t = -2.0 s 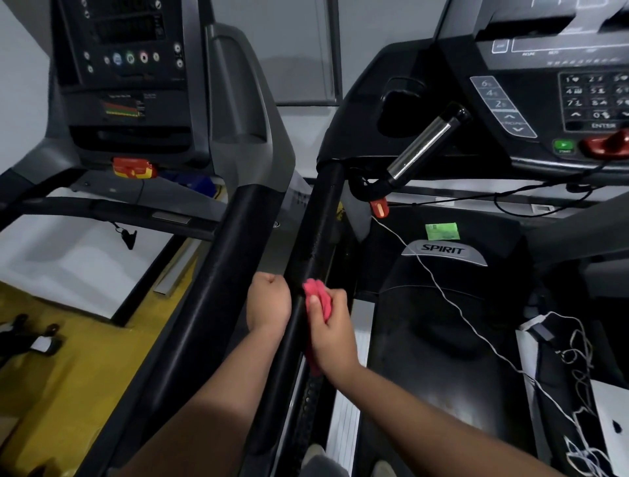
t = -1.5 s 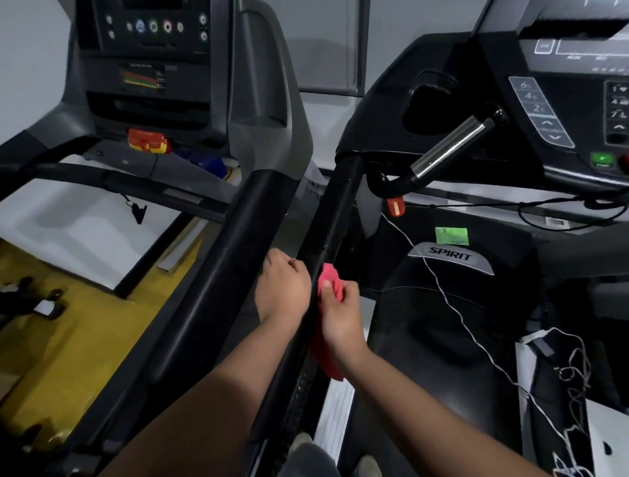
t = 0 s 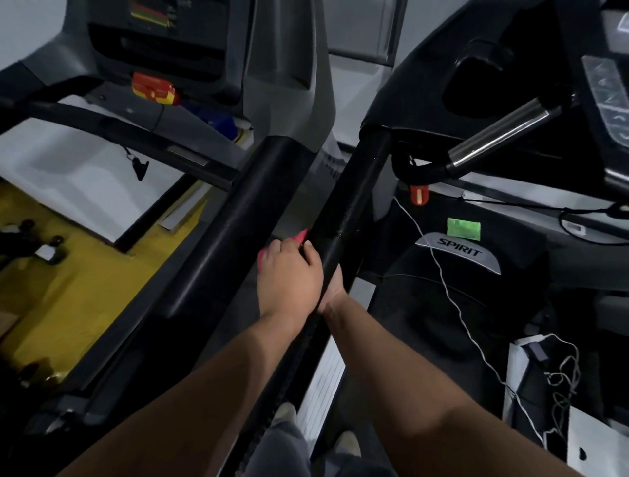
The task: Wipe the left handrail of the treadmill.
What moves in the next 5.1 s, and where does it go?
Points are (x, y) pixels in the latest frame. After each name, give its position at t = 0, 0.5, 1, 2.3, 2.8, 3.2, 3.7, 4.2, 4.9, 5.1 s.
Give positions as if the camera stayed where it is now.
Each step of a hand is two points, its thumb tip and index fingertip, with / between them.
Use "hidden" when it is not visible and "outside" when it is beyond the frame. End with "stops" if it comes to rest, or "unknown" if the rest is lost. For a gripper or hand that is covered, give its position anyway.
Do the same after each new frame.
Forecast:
pink-red cleaning cloth: (298, 239) (330, 306) (321, 245) (347, 261) (345, 250) (351, 252) (347, 255) (334, 272) (341, 232) (341, 280)
left hand: (303, 240)/(298, 245) (302, 239)/(303, 259) (294, 246)/(301, 263) (292, 254)/(300, 248) (307, 240)/(301, 250) (335, 245)/(302, 250) (335, 242)/(304, 248) (333, 244)/(307, 243) (333, 240)/(303, 249) (333, 243)/(303, 249)
right hand: (314, 247)/(299, 249) (336, 265)/(319, 258) (321, 248)/(324, 237) (346, 254)/(338, 246) (341, 251)/(333, 242) (347, 251)/(344, 246) (356, 246)/(339, 251) (336, 246)/(319, 240) (343, 229)/(337, 231) (356, 240)/(347, 243)

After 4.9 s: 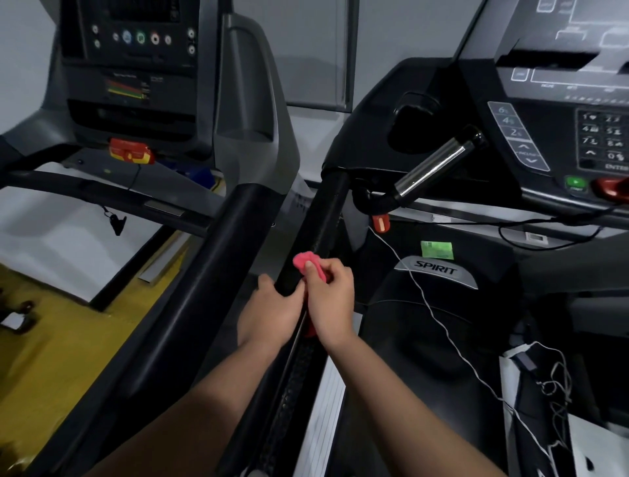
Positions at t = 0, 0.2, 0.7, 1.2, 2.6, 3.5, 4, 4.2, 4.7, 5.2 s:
pink-red cleaning cloth: (310, 265) (315, 310) (311, 314) (288, 267) (297, 293) (280, 307) (288, 292) (295, 326) (258, 303) (274, 313)
left hand: (303, 273)/(277, 284) (303, 276)/(277, 285) (304, 275)/(275, 280) (283, 277)/(278, 274) (303, 258)/(299, 275) (280, 275)/(289, 297) (307, 310)/(278, 270) (298, 300)/(268, 296) (274, 276)/(295, 310) (279, 277)/(278, 293)
right hand: (311, 261)/(305, 264) (326, 270)/(317, 274) (310, 280)/(294, 278) (294, 265)/(284, 255) (313, 275)/(303, 277) (302, 276)/(307, 294) (324, 274)/(309, 283) (322, 275)/(316, 275) (318, 272)/(309, 289) (320, 274)/(308, 283)

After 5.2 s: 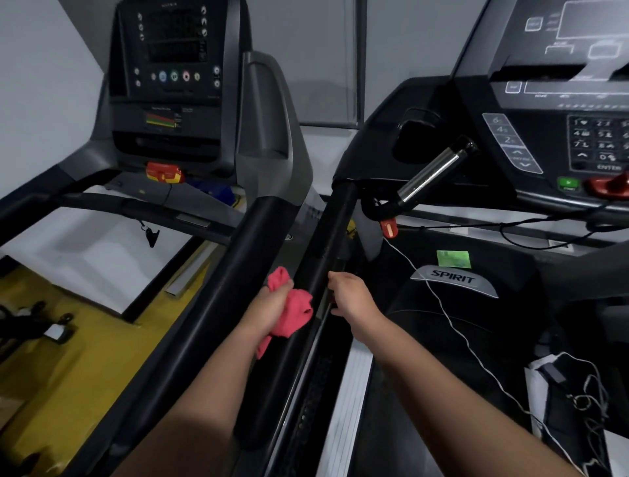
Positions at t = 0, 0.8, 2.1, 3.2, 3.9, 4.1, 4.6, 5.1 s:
pink-red cleaning cloth: (290, 310) (326, 304) (323, 293) (323, 295) (327, 299) (325, 300) (316, 271) (319, 331)
left hand: (294, 277)/(294, 293) (290, 266)/(305, 264) (287, 273)/(287, 280) (287, 270)/(286, 275) (287, 272)/(289, 280) (287, 272)/(288, 281) (287, 281)/(295, 291) (285, 281)/(295, 288)
right hand: (330, 272)/(320, 281) (338, 291)/(342, 260) (322, 279)/(311, 272) (329, 268)/(326, 260) (316, 272)/(303, 273) (329, 267)/(312, 264) (313, 270)/(304, 261) (322, 286)/(314, 290)

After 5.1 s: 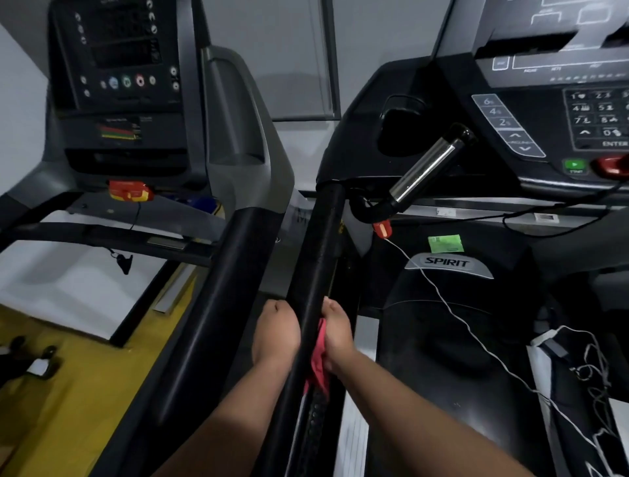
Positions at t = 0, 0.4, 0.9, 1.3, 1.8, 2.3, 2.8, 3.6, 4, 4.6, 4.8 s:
pink-red cleaning cloth: (319, 354) (319, 351) (303, 323) (306, 294) (293, 285) (300, 291) (286, 289) (280, 307) (289, 316) (351, 295) (342, 298)
left hand: (276, 303)/(288, 308) (271, 302)/(282, 306) (257, 296)/(266, 287) (308, 288)/(290, 265) (299, 251)/(315, 263) (304, 256)/(319, 279) (289, 262)/(301, 265) (280, 283)/(289, 284) (287, 294)/(283, 294) (335, 258)/(343, 246) (298, 275)/(299, 262)
right hand: (318, 302)/(309, 309) (324, 304)/(312, 310) (288, 277)/(293, 268) (346, 287)/(335, 276) (320, 278)/(303, 279) (325, 275)/(320, 275) (328, 276)/(329, 271) (329, 276)/(329, 273) (325, 280)/(324, 279) (351, 273)/(350, 269) (351, 275)/(347, 276)

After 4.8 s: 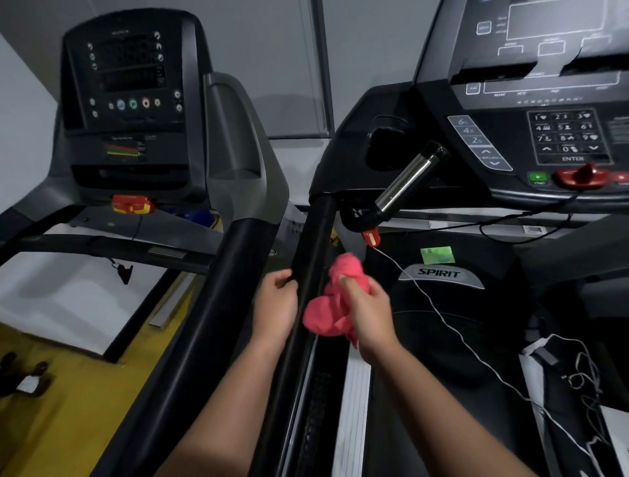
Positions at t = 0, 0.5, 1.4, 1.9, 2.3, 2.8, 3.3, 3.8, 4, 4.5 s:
pink-red cleaning cloth: (332, 300) (318, 294) (297, 302) (305, 285) (318, 310) (319, 294) (324, 294) (323, 303) (324, 295) (307, 285)
left hand: (291, 279)/(293, 267) (293, 276)/(308, 294) (276, 285)/(290, 291) (275, 285)/(296, 289) (286, 276)/(292, 286) (289, 271)/(289, 287) (310, 267)/(291, 284) (305, 266)/(289, 284) (308, 264)/(293, 283) (288, 266)/(284, 283)
right hand: (340, 278)/(336, 280) (302, 287)/(328, 274) (291, 288)/(285, 281) (302, 281)/(299, 271) (323, 284)/(318, 287) (325, 271)/(322, 268) (323, 269)/(316, 269) (319, 271)/(307, 276) (306, 277)/(295, 285) (313, 259)/(313, 256)

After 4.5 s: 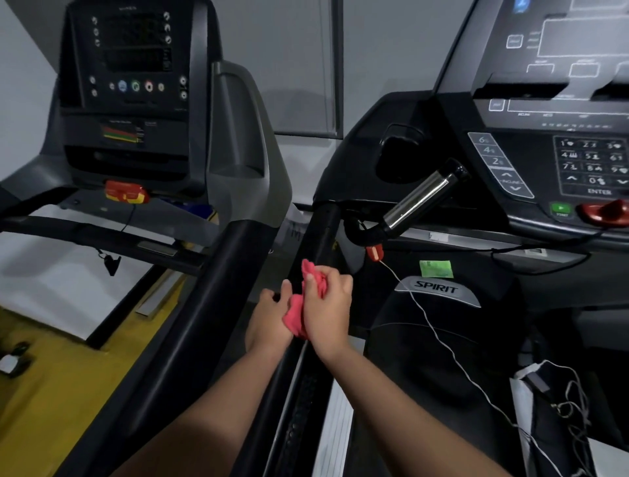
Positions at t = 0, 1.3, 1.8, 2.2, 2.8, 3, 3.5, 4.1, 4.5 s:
pink-red cleaning cloth: (304, 300) (311, 291) (319, 305) (312, 272) (311, 282) (286, 285) (282, 305) (294, 271) (285, 269)
left hand: (285, 278)/(278, 294) (274, 289)/(280, 297) (276, 285)/(278, 296) (270, 293)/(277, 299) (270, 314)/(280, 314) (270, 320)/(289, 325) (281, 332)/(294, 341) (263, 331)/(281, 324) (265, 335)/(284, 343)
right hand: (312, 273)/(313, 270) (313, 271)/(309, 264) (302, 288)/(288, 289) (319, 259)/(320, 246) (267, 291)/(262, 275) (274, 286)/(264, 273) (262, 312)/(272, 304) (267, 311)/(270, 292) (276, 263)/(285, 262)

